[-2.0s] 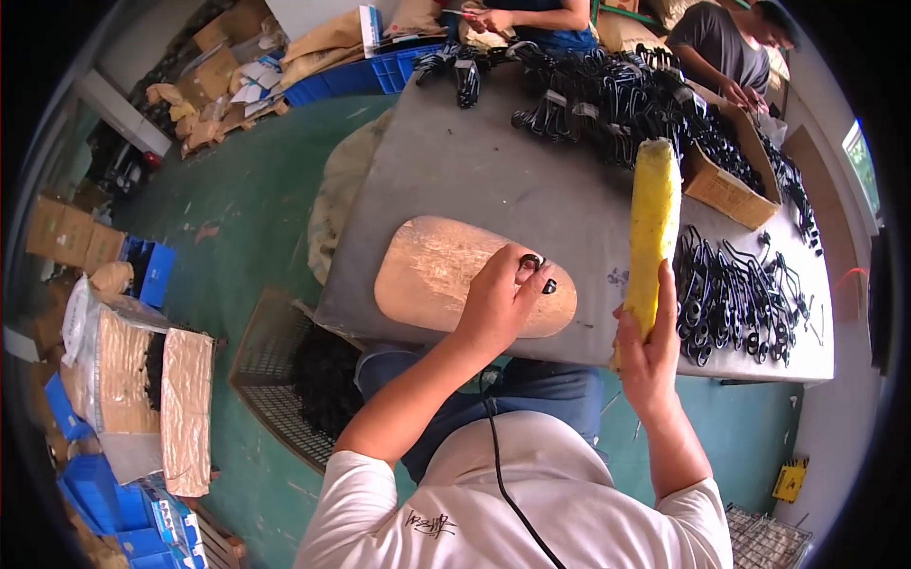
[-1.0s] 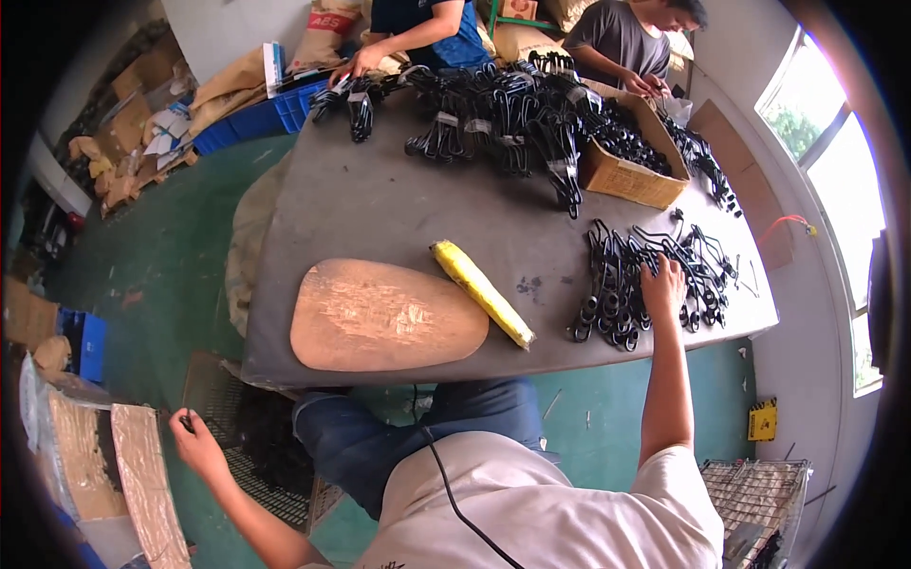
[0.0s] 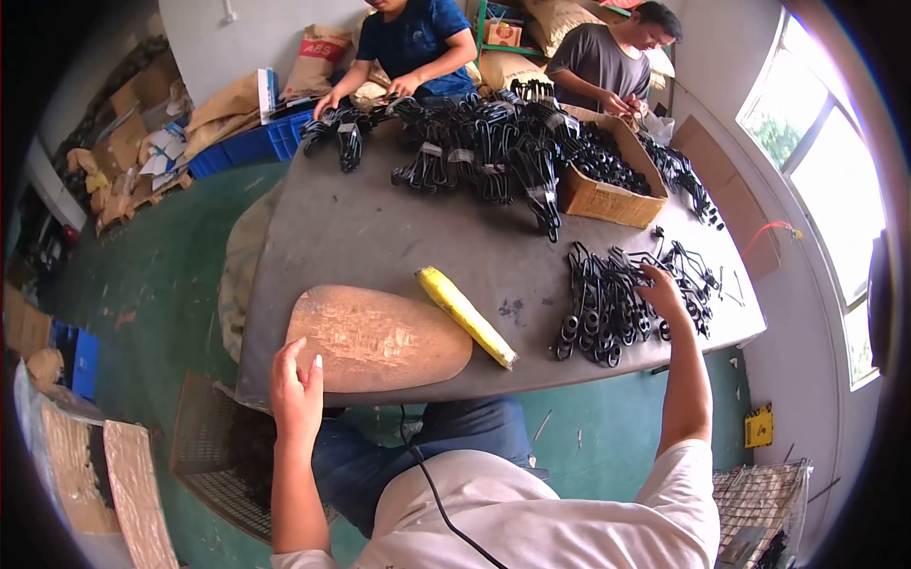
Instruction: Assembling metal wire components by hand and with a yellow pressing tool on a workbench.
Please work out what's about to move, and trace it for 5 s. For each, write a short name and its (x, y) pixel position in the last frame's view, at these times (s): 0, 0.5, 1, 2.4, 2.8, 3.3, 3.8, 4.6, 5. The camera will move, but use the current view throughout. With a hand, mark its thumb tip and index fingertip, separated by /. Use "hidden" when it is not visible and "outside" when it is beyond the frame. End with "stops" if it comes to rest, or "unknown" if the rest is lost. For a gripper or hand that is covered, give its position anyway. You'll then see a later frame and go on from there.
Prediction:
yellow pressing tool: (465, 316) (465, 316) (465, 316) (464, 323) (478, 302) (451, 321) (473, 312) stops
black wire component: (648, 273) (681, 262) (493, 307) (410, 305) (409, 318) (303, 356) (183, 456) hidden hidden
black wire component: hidden hidden hidden hidden hidden hidden hidden (659, 241) (487, 312)
left hand: (316, 360)/(303, 340) (381, 361)/(372, 340) (488, 340)/(471, 302) (408, 300)/(405, 299) (420, 318)/(403, 317) (270, 347)/(274, 335) (184, 451)/(182, 448) (407, 345)/(404, 317) (477, 322)/(470, 295)
right hand: (638, 290)/(641, 267) (679, 274)/(681, 248) (500, 330)/(503, 284) (482, 364)/(481, 327) (486, 374)/(488, 329) (499, 337)/(499, 310) (627, 273)/(634, 265) (657, 259)/(662, 234) (508, 337)/(511, 294)

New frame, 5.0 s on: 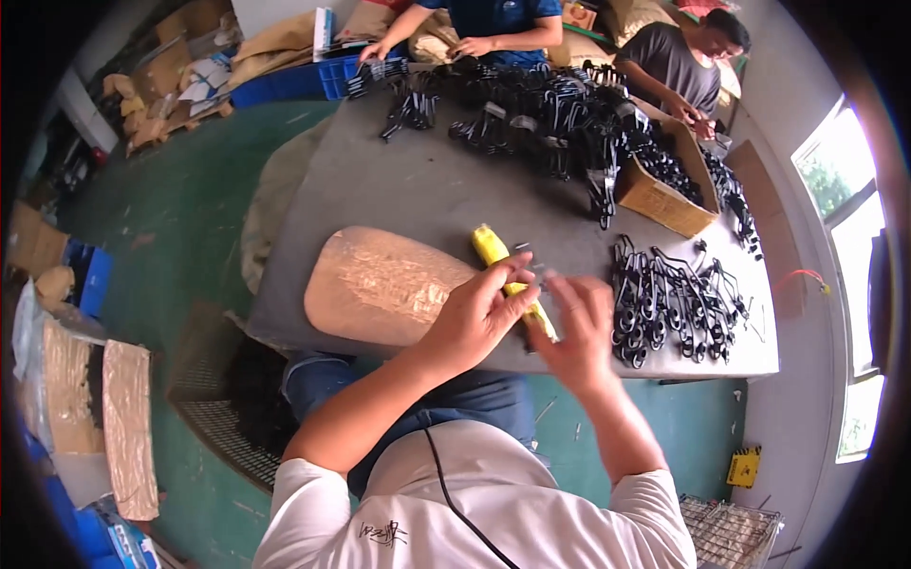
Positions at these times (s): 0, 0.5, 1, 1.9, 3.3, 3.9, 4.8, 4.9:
yellow pressing tool: (512, 282) (510, 275) (542, 264) (497, 294) (524, 281) (559, 291) (538, 287) (502, 301)
black wire component: (532, 284) (461, 263) (463, 264) (472, 277) hidden hidden hidden hidden
black wire component: hidden hidden hidden hidden (461, 283) (466, 282) (479, 287) (480, 283)
left hand: (523, 293)/(520, 263) (461, 250)/(461, 247) (462, 258)/(450, 259) (484, 286)/(469, 278) (467, 264)/(481, 268) (473, 263)/(461, 265) (485, 296)/(477, 284) (487, 297)/(480, 284)
right hand: (548, 315)/(562, 272) (524, 322)/(537, 285) (535, 337)/(558, 289) (507, 349)/(513, 304) (514, 330)/(537, 282) (553, 328)/(568, 292) (529, 354)/(553, 304) (513, 355)/(525, 309)

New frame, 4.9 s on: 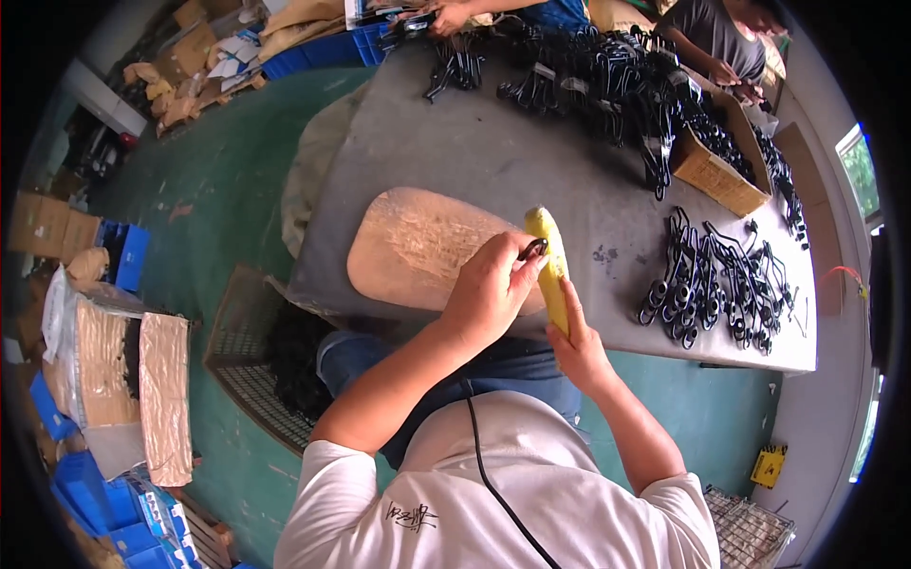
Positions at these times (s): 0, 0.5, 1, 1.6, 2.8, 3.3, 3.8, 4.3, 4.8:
yellow pressing tool: (552, 270) (571, 265) (571, 265) (568, 255) (589, 265) (563, 266) (564, 268) (564, 268) (556, 256)
black wire component: (534, 250) (283, 302) hidden hidden hidden hidden hidden hidden hidden
black wire component: hidden hidden (706, 258) (511, 245) (506, 257) (530, 253) (224, 295) hidden hidden
black wire component: hidden hidden hidden hidden hidden hidden hidden (608, 253) (494, 251)
left hand: (540, 265)/(533, 251) (266, 278)/(273, 279) (311, 271)/(295, 257) (514, 234)/(521, 237) (516, 241)/(507, 228) (529, 257)/(518, 248) (233, 282)/(227, 283) (459, 286)/(450, 253) (498, 217)/(509, 217)
right hand: (562, 327)/(576, 280) (672, 266)/(693, 250) (691, 259)/(709, 245) (572, 290)/(601, 241) (586, 313)/(610, 258) (564, 314)/(577, 265) (673, 258)/(696, 246) (603, 273)/(634, 223) (563, 307)/(592, 264)

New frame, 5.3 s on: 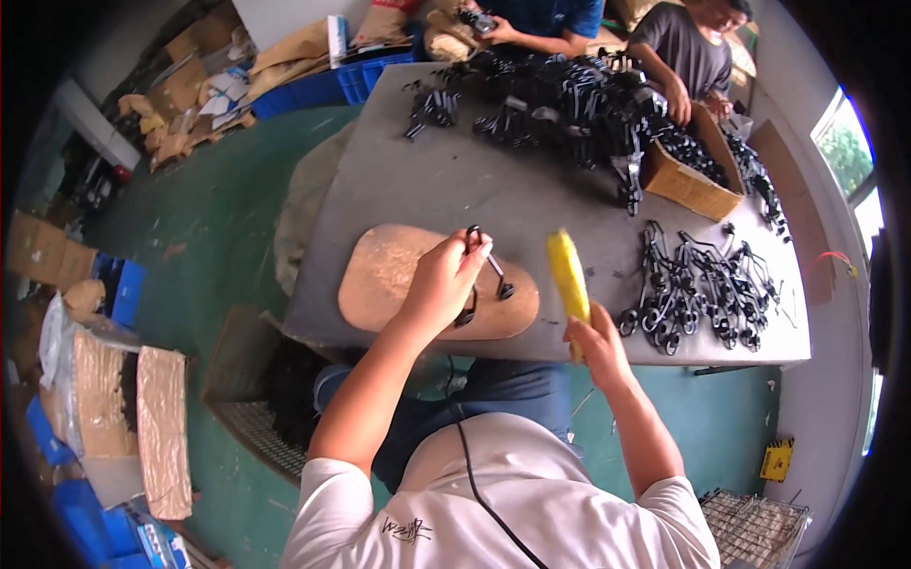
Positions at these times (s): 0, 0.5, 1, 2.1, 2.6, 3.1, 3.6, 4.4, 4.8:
yellow pressing tool: (571, 289) (524, 289) (531, 283) (575, 281) (575, 281) (579, 301) (522, 295) (527, 279) (573, 271)
black wire component: hidden hidden hidden (687, 249) (497, 292) (484, 267) (478, 273) (474, 274) (225, 337)
left hand: (486, 248)/(480, 247) (484, 251)/(480, 249) (506, 275)/(493, 274) (397, 293)/(386, 273) (502, 261)/(514, 259) (485, 244)/(480, 243) (478, 249)/(476, 239) (475, 273)/(460, 268) (225, 327)/(224, 331)
right hand: (571, 321)/(572, 303) (538, 336)/(543, 292) (538, 347)/(542, 303) (684, 269)/(704, 240) (515, 341)/(543, 274) (582, 304)/(574, 287) (527, 326)/(541, 278) (532, 312)/(546, 267) (653, 271)/(668, 254)

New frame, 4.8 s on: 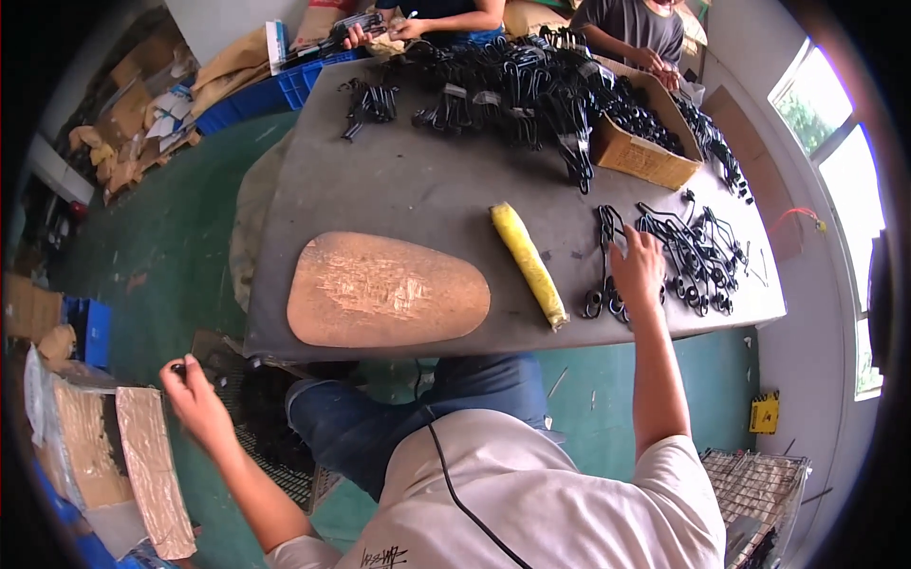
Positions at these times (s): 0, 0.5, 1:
left hand: (186, 358)/(186, 363) (358, 311)/(345, 285) (356, 336)/(350, 303)
right hand: (614, 246)/(628, 227) (508, 310)/(494, 277) (499, 328)/(486, 302)

